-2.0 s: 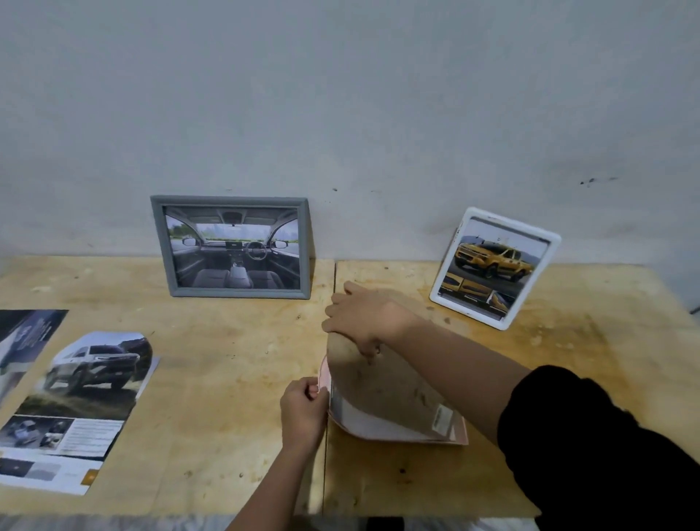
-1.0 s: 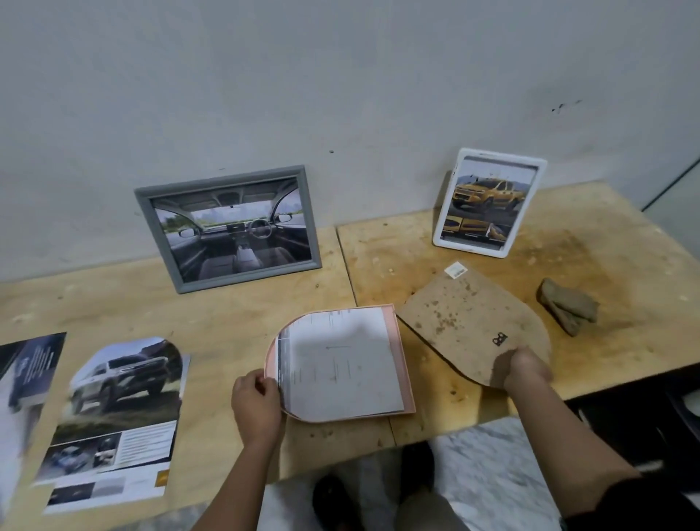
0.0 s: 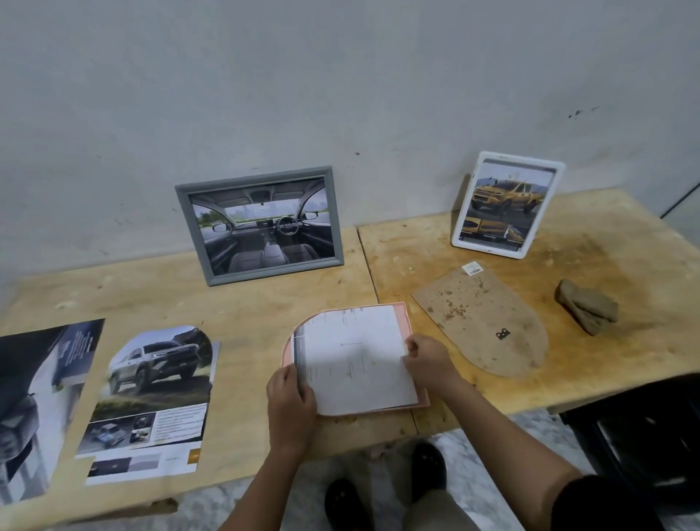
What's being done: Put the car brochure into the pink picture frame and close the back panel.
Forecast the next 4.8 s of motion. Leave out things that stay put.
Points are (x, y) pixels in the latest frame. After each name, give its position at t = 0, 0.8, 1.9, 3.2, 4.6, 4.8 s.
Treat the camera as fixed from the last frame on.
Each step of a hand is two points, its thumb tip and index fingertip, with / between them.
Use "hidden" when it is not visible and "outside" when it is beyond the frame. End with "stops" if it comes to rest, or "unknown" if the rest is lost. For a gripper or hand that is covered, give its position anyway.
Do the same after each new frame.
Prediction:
white arched paper insert: (354, 359) (358, 350) (184, 335) (37, 417) (22, 415) (22, 415)
left hand: (303, 386)/(302, 375) (314, 386)/(308, 377) (147, 379)/(136, 359) outside (102, 378)/(105, 380) (94, 371)/(99, 373)
right hand: (410, 358)/(408, 358) (395, 322)/(392, 322) (247, 315)/(234, 291) (64, 415)/(64, 419) (186, 387)/(197, 371) (184, 374)/(190, 360)

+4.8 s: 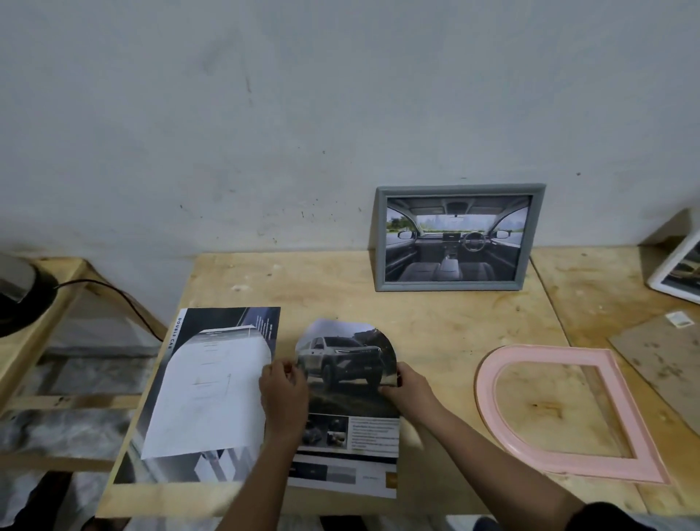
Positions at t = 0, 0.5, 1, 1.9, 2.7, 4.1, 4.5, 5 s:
brown arched back panel: (669, 367) (669, 367) (669, 367) (669, 367) (669, 367) (652, 384) (644, 381) (668, 363)
arch-cut car brochure with silver pickup: (347, 388) (443, 338) (592, 371) (587, 333) (542, 403) (522, 409) stops
left hand: (294, 366)/(297, 368) (389, 336)/(388, 324) (546, 359)/(543, 348) (561, 308)/(581, 312) (510, 402)/(489, 383) outside/(666, 360) outside/(699, 404) outside
right hand: (380, 386)/(379, 370) (494, 344)/(484, 334) (656, 371)/(653, 369) (687, 387)/(649, 360) (597, 457)/(575, 415) outside outside outside

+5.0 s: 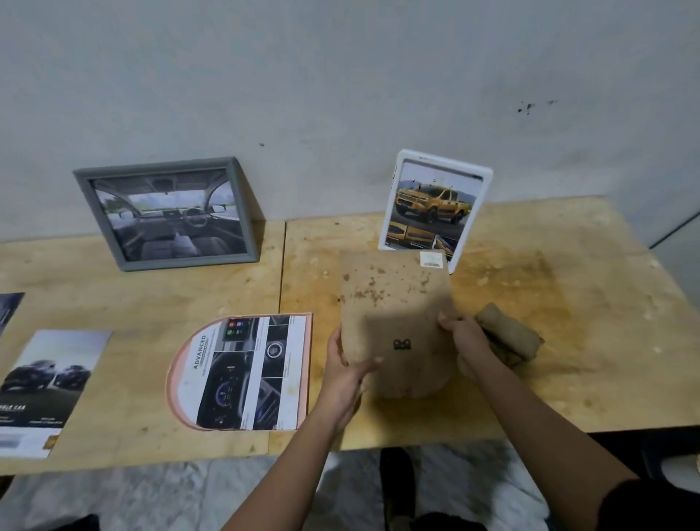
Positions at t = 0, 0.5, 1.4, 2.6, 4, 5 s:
brown arched back panel: (397, 322) (289, 327) (219, 381) (232, 372) (226, 371) (232, 371)
left hand: (383, 364)/(352, 326) (244, 367)/(239, 325) (177, 389)/(169, 365) (201, 372)/(193, 342) (213, 385)/(212, 346) (206, 377)/(193, 349)
right hand: (439, 312)/(443, 313) (340, 329)/(368, 305) (284, 400)/(290, 450) (273, 394)/(288, 345) (228, 398)/(292, 365) (233, 431)/(280, 366)

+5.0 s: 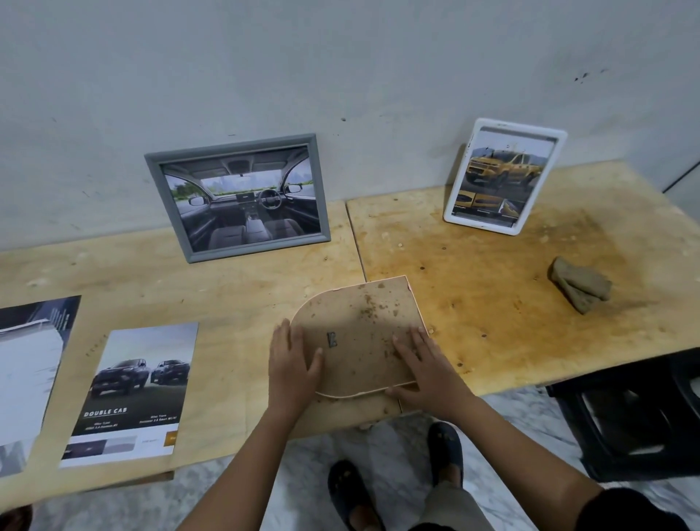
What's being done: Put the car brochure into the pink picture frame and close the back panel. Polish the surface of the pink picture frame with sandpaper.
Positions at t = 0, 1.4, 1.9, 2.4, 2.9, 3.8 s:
pink arched picture frame: (361, 337) (441, 231) (472, 298) (471, 307) stops
arch-cut car brochure with silver pickup: hidden (440, 231) (476, 290) (477, 298) (481, 298) (479, 290)
folded brown sandpaper: (580, 284) (580, 284) (580, 284) (580, 284) (571, 269) (430, 310)
left hand: (321, 351)/(296, 327) (382, 163)/(386, 176) (422, 294)/(426, 290) (429, 316)/(421, 299) (434, 321)/(422, 307) (439, 337)/(414, 318)
right hand: (383, 389)/(395, 330) (496, 243)/(484, 229) (514, 279)/(508, 290) (533, 269)/(531, 261) (577, 266)/(571, 270) (440, 322)/(418, 307)

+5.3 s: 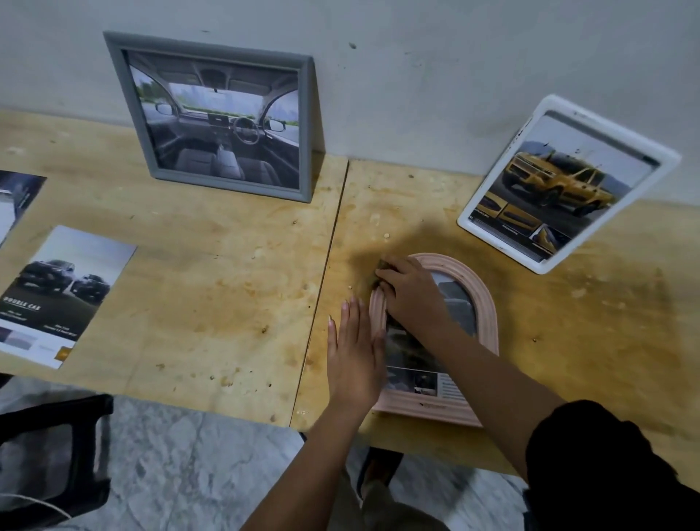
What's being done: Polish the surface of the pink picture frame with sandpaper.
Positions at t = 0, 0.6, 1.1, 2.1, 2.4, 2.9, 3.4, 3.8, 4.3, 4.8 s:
pink arched picture frame: (432, 342) (433, 342) (436, 340) (428, 339) (426, 352) (431, 358) (431, 358) (430, 360) (432, 356) (435, 353)
arch-cut car brochure with silver pickup: (431, 337) (431, 337) (434, 335) (429, 336) (429, 348) (432, 354) (431, 354) (430, 356) (430, 351) (435, 346)
folded brown sandpaper: (386, 274) (434, 256) (474, 287) (497, 398) (501, 400) (439, 424) (437, 485) (471, 442) (416, 346) (385, 341)
left hand: (377, 329)/(358, 299) (383, 328)/(358, 298) (383, 327)/(358, 299) (381, 334)/(360, 305) (385, 355)/(354, 318) (383, 354)/(358, 319) (382, 350)/(357, 315) (383, 355)/(357, 316) (386, 392)/(363, 355) (376, 380)/(356, 342)
right hand: (389, 289)/(382, 280) (435, 257)/(428, 247) (487, 293)/(479, 273) (499, 443)/(492, 408) (507, 434)/(496, 402) (440, 455)/(436, 422) (441, 450)/(426, 435) (487, 427)/(472, 408) (425, 326)/(411, 312) (395, 354)/(382, 343)

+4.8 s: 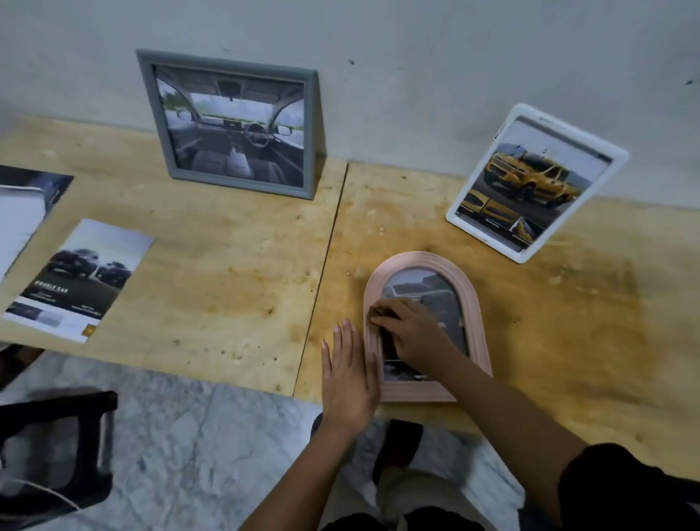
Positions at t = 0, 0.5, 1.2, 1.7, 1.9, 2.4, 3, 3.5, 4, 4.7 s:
folded brown sandpaper: (380, 322) (380, 335) (413, 260) (436, 304) (422, 308) (402, 307) (429, 364) (436, 317) (395, 295) (475, 295)
left hand: (371, 353)/(354, 321) (369, 355)/(350, 329) (367, 355)/(349, 328) (388, 334)/(359, 307) stops
right hand: (388, 330)/(377, 322) (386, 347)/(378, 334) (419, 265)/(412, 252) (448, 296)/(447, 277) (429, 301)/(434, 275) (405, 317)/(401, 291) (423, 363)/(409, 356) (437, 310)/(414, 297) (394, 285)/(385, 281) (476, 312)/(471, 293)

